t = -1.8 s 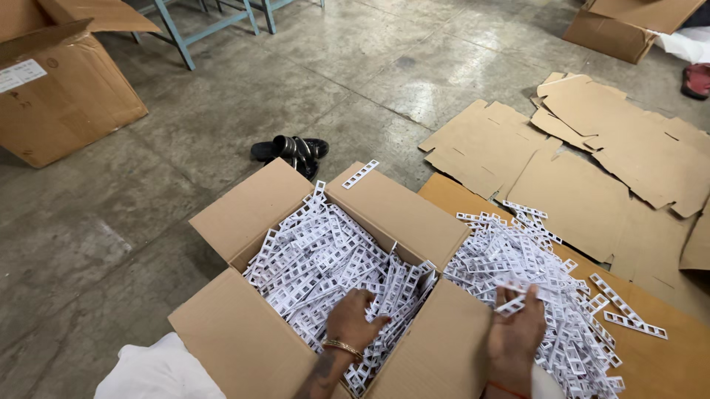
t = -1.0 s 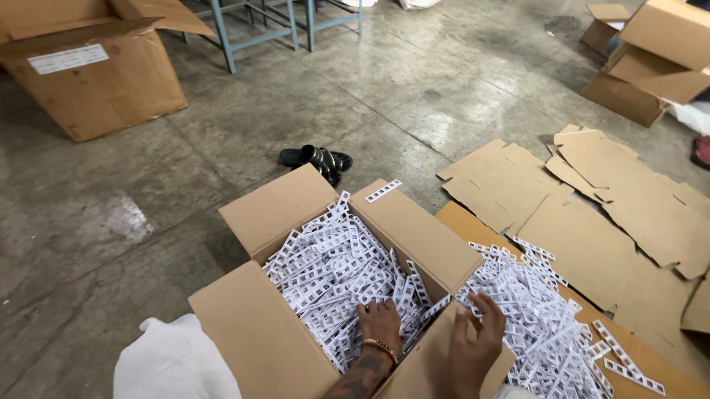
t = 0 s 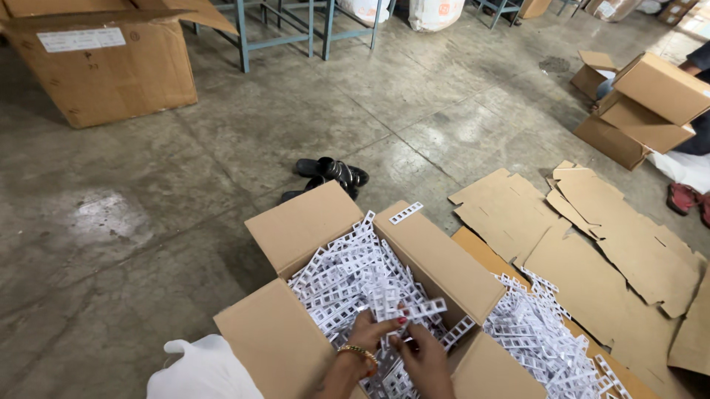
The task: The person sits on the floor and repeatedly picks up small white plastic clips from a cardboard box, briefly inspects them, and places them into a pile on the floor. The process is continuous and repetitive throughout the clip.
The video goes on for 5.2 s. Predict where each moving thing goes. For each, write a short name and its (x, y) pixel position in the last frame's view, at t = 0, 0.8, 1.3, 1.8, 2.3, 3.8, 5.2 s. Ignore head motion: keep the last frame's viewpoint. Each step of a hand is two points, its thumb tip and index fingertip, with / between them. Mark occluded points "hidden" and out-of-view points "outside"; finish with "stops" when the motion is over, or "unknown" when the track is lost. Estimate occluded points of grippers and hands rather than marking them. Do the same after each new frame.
handful of white plastic clips: (383, 301) (373, 303) (378, 305) (378, 307) (384, 315) (392, 319) (413, 317)
pair of white plastic clips: (422, 309) (470, 296) hidden hidden hidden hidden hidden
small stack of white plastic clips: hidden hidden hidden (426, 315) (435, 311) (467, 312) hidden
left hand: (399, 322)/(398, 312) (383, 315)/(378, 306) (393, 321)/(386, 313) (384, 307)/(389, 305) (400, 324)/(404, 318) (395, 316)/(403, 309) (401, 322)/(404, 328)
right hand: (392, 339)/(400, 328) (488, 315)/(482, 313) (514, 331)/(509, 323) (435, 310)/(428, 305) (438, 317)/(435, 314) (464, 326)/(462, 323) (418, 333)/(419, 330)

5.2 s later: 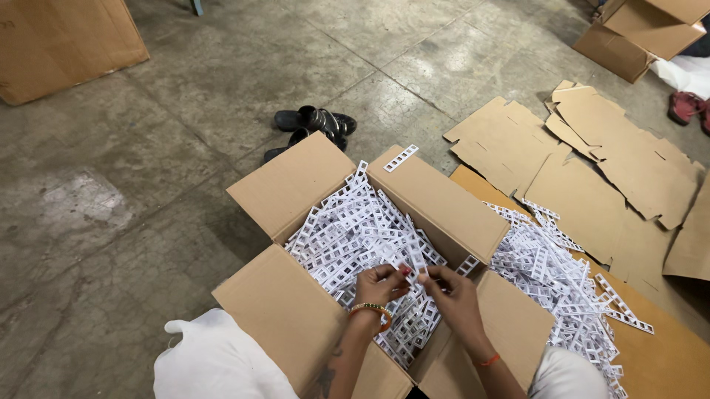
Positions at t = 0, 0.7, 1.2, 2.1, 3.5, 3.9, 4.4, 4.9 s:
handful of white plastic clips: hidden hidden (383, 236) (388, 265) (386, 264) (383, 263) (391, 266) (406, 271)
small stack of white plastic clips: hidden hidden hidden (423, 262) (563, 277) hidden hidden hidden
left hand: (402, 271)/(405, 275) (393, 269)/(383, 237) (374, 258)/(371, 243) (401, 267)/(400, 267) (401, 275)/(399, 270) (395, 275)/(396, 267) (401, 280)/(387, 259) (407, 285)/(413, 275)
right hand: (420, 279)/(421, 276) (581, 265)/(603, 259) (446, 279)/(445, 269) (423, 279)/(413, 271) (579, 274)/(572, 262) (612, 275)/(624, 266) (410, 284)/(411, 277) (416, 280)/(416, 274)

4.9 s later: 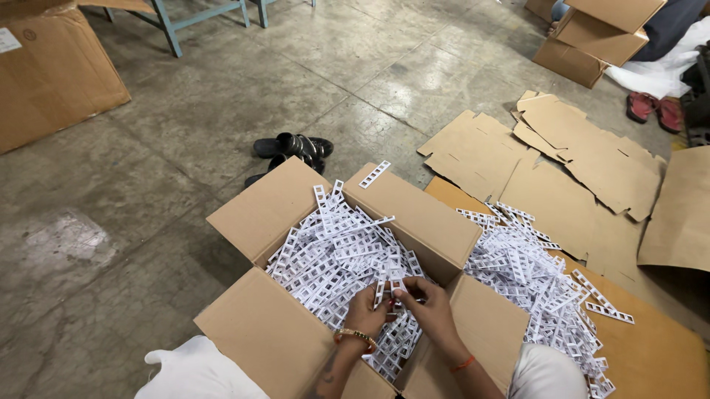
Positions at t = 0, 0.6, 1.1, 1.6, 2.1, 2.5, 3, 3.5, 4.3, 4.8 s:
handful of white plastic clips: (388, 284) (526, 260) hidden hidden hidden hidden hidden hidden hidden hidden
large bunch of white plastic clips: hidden hidden hidden hidden hidden (375, 266) (381, 279) (381, 297) (379, 295) (372, 290)
pair of white plastic clips: hidden hidden hidden hidden hidden hidden hidden hidden (411, 272) (426, 261)
left hand: (391, 297)/(396, 287) (372, 288)/(368, 279) (374, 319)/(348, 265) (385, 326)/(349, 267) (378, 323)/(357, 271) (378, 291)/(355, 255) (393, 277)/(371, 266) (385, 284)/(366, 268) (394, 296)/(382, 277) (387, 284)/(370, 266)
right hand: (397, 291)/(398, 285) (534, 264)/(545, 254) (427, 303)/(428, 292) (430, 312)/(430, 301) (436, 319)/(434, 306) (440, 323)/(435, 311) (391, 313)/(405, 276) (395, 296)/(399, 278) (414, 293)/(408, 290) (427, 283)/(424, 279)

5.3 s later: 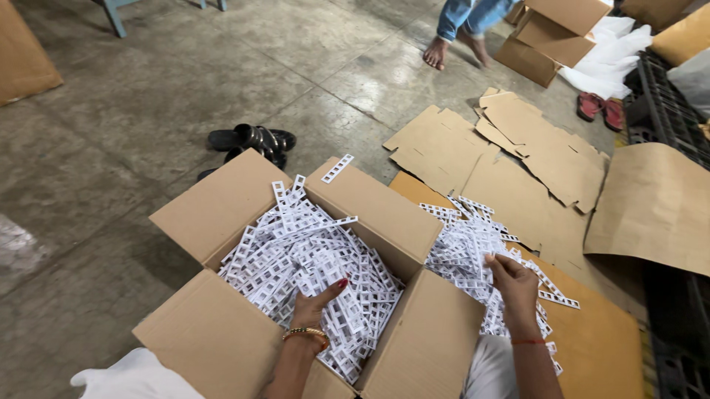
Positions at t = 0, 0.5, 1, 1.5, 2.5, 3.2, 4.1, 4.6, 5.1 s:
large bunch of white plastic clips: (331, 290) (339, 296) (334, 296) (333, 297) (334, 302) (347, 307) (345, 300) (338, 298) (339, 297)
pair of white plastic clips: hidden hidden (365, 268) (469, 242) hidden hidden hidden hidden hidden
pair of white plastic clips: hidden hidden hidden hidden hidden hidden (368, 292) (372, 277) (460, 263)
left hand: (344, 285)/(324, 274) (351, 286)/(339, 270) (348, 294)/(336, 275) (348, 293)/(339, 277) (351, 295)/(344, 279) (362, 304)/(346, 287) (359, 296)/(351, 277) (351, 296)/(344, 279) (350, 290)/(344, 280)
right hand: (491, 260)/(491, 257) (384, 299)/(388, 287) (375, 290)/(372, 287) (479, 260)/(476, 256) (374, 294)/(369, 292) (388, 292)/(381, 288) (370, 306)/(370, 292) (375, 295)/(372, 287) (461, 262)/(462, 254)

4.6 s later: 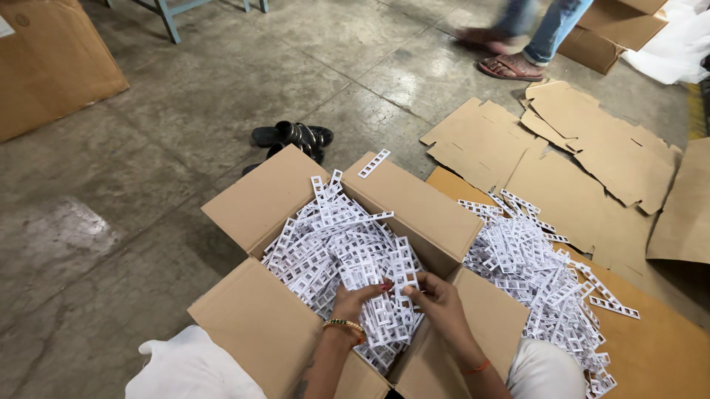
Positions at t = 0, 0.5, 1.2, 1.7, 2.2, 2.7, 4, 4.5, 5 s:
pair of white plastic clips: (405, 272) (497, 262) hidden hidden hidden hidden hidden hidden hidden
white plastic clip strip: hidden hidden (385, 289) (415, 259) (497, 240) hidden hidden hidden hidden
left hand: (383, 289)/(377, 273) (382, 283)/(377, 273) (384, 283)/(377, 274) (380, 283)/(372, 270) (378, 284)/(380, 277) (383, 284)/(368, 275) (374, 285)/(349, 282) (379, 287)/(364, 278) (375, 283)/(367, 272)
right hand: (407, 289)/(405, 282) (498, 261)/(500, 253) (385, 304)/(388, 299) (415, 289)/(409, 282) (500, 269)/(507, 262) (471, 272)/(467, 266) (554, 268)/(554, 261) (395, 301)/(395, 287) (410, 279)/(411, 272)

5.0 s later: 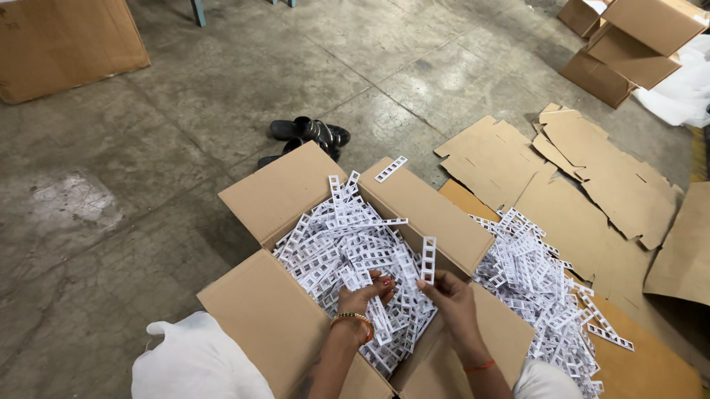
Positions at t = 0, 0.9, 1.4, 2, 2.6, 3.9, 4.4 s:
large bunch of white plastic clips: (368, 295) (383, 290) (372, 293) (376, 290) (373, 298) (384, 300) (379, 298)
white plastic clip strip: (428, 262) (436, 272) (460, 269) hidden hidden hidden hidden
left hand: (386, 284)/(378, 273) (405, 294)/(392, 281) (386, 277)/(381, 272) (385, 288)/(389, 275) (389, 290)/(365, 282) (394, 288)/(384, 276) (385, 280)/(384, 278)
right hand: (421, 284)/(421, 277) (430, 293)/(428, 289) (467, 286)/(466, 279) (524, 294)/(528, 287) (411, 300)/(409, 293) (419, 300)/(420, 289) (404, 292)/(400, 288)

